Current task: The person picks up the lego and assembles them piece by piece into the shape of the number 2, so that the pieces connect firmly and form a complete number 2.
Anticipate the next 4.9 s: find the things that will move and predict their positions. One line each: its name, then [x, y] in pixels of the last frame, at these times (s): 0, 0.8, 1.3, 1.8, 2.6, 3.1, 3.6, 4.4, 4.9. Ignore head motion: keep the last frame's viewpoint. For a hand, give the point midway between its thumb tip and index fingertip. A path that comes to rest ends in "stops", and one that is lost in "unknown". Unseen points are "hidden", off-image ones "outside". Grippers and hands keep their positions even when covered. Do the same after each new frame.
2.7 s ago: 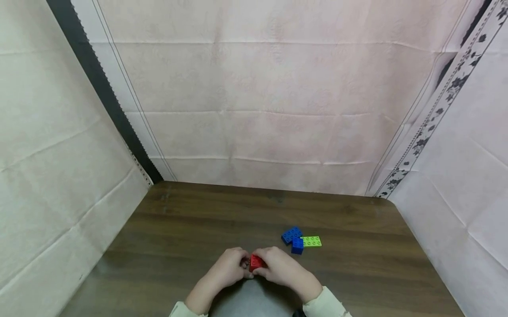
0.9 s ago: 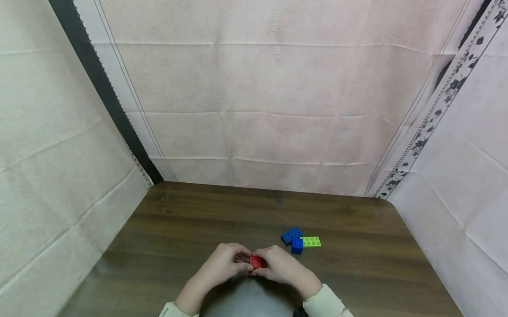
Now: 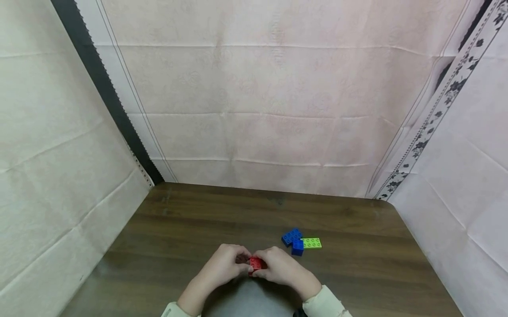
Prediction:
right hand: [249, 269] [249, 270] [249, 270] [249, 270] [268, 256] [287, 229] [295, 233] stops

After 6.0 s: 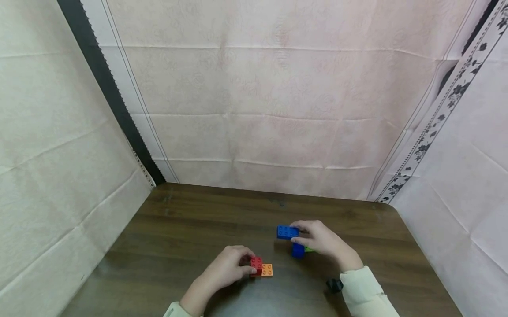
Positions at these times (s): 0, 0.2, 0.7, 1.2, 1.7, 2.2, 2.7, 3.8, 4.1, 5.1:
long blue lego brick: [288, 232] [287, 234] [283, 240] [275, 247] [270, 255] [266, 260] stops
right hand: [288, 233] [287, 236] [283, 242] [276, 248] [270, 257] [267, 262] [264, 263] [261, 264] stops

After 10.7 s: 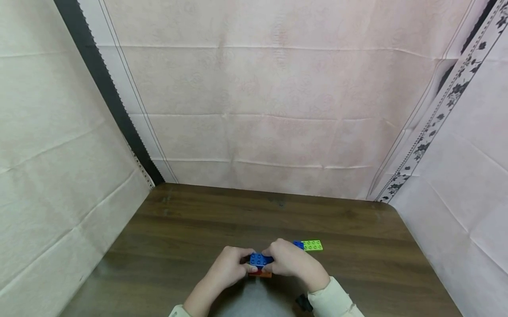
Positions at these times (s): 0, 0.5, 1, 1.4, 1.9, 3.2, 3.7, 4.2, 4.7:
right hand: [260, 269] [260, 268] [260, 268] [259, 267] [259, 267] [264, 267] [269, 261] [284, 242] [289, 248]

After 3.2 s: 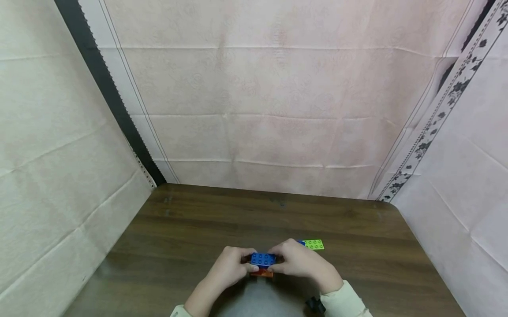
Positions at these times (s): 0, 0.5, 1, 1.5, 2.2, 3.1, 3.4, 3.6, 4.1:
right hand: [265, 267] [269, 261] [284, 241] [290, 247] stops

